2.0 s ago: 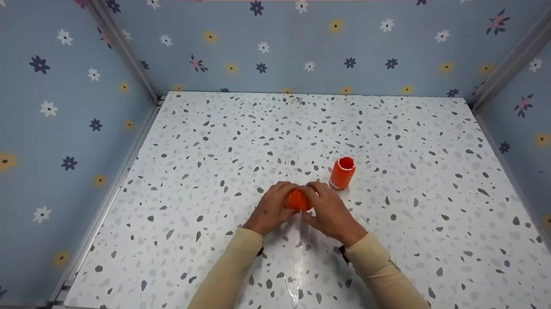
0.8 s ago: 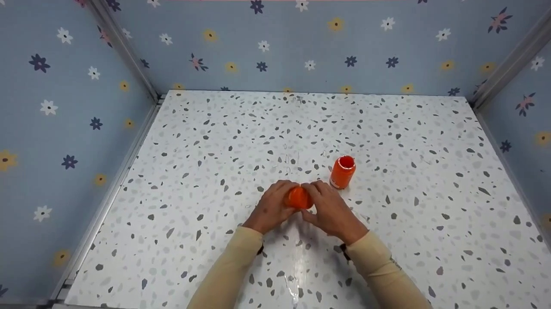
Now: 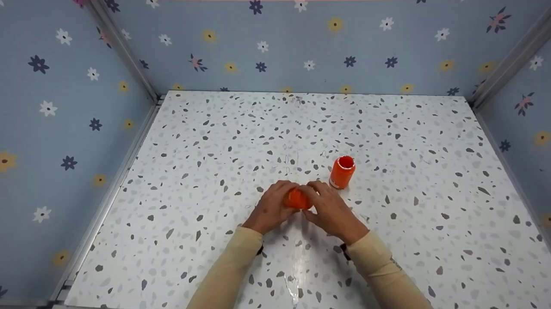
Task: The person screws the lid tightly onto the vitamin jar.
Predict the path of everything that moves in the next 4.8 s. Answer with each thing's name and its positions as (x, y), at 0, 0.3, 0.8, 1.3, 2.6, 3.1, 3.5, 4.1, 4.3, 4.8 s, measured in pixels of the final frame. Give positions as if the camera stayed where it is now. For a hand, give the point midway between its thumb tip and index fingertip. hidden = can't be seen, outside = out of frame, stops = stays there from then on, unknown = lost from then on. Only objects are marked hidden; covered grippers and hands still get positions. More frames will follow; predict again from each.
orange vitamin jar: (291, 198) (291, 198) (290, 199) (290, 198) (284, 194) (277, 187) (276, 180) stops
orange jar lid: (303, 199) (303, 199) (301, 199) (300, 197) (293, 186) (278, 175) (274, 167) (276, 162) stops
left hand: (293, 193) (293, 193) (292, 193) (292, 192) (284, 185) (272, 176) (269, 169) (269, 164) (267, 164) (267, 184)
right hand: (294, 196) (293, 196) (293, 195) (291, 194) (287, 185) (276, 172) (274, 165) (275, 159) (276, 160) (283, 179)

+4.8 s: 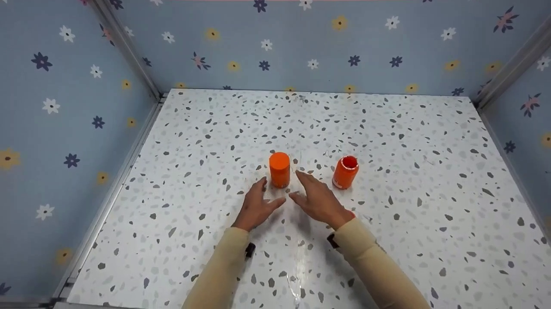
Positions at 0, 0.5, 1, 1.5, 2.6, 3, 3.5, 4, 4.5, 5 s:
orange vitamin jar: (345, 173) (345, 173) (345, 173) (345, 173) (345, 175) (342, 179) (340, 185) (332, 192) (329, 197) (330, 199)
orange jar lid: (351, 217) (351, 217) (351, 217) (351, 217) (349, 221) (350, 220) (352, 218) (356, 211) (358, 207) (359, 205)
left hand: (269, 183) (290, 193) (310, 182) (330, 172) (340, 165) (338, 170) (337, 179) (330, 187) (326, 193) (328, 195)
right hand: (286, 179) (299, 190) (324, 197) (342, 207) (338, 216) (339, 214) (340, 214) (342, 205) (345, 199) (346, 199)

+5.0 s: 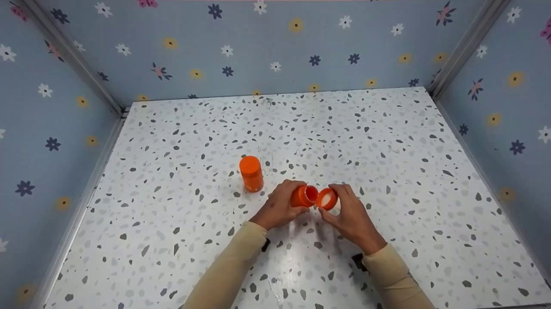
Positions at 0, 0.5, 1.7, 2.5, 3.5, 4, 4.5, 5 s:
right hand: (318, 195) (313, 195) (308, 197) (306, 194) (311, 197) stops

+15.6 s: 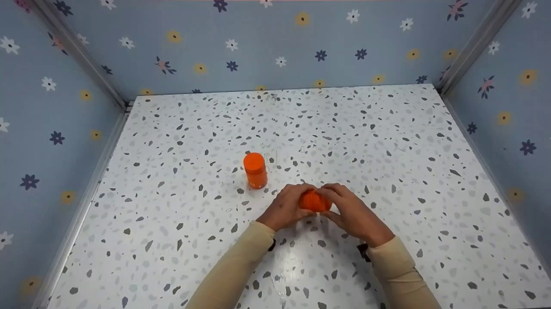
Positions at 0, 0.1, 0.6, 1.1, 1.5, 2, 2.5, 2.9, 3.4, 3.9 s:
orange vitamin jar: (307, 200) (307, 200) (307, 200) (308, 200) (307, 199) (308, 198) (310, 193) (313, 187) (314, 181) (315, 178)
orange jar lid: (321, 201) (321, 201) (321, 201) (322, 200) (320, 197) (314, 189) (312, 179) (314, 172) (316, 166) (317, 163)
left hand: (309, 197) (310, 197) (310, 197) (309, 196) (309, 195) (306, 188) (304, 180) (306, 173) (306, 168) (306, 165)
right hand: (312, 199) (312, 198) (312, 198) (314, 197) (315, 195) (309, 189) (308, 178) (310, 171) (311, 164) (311, 163)

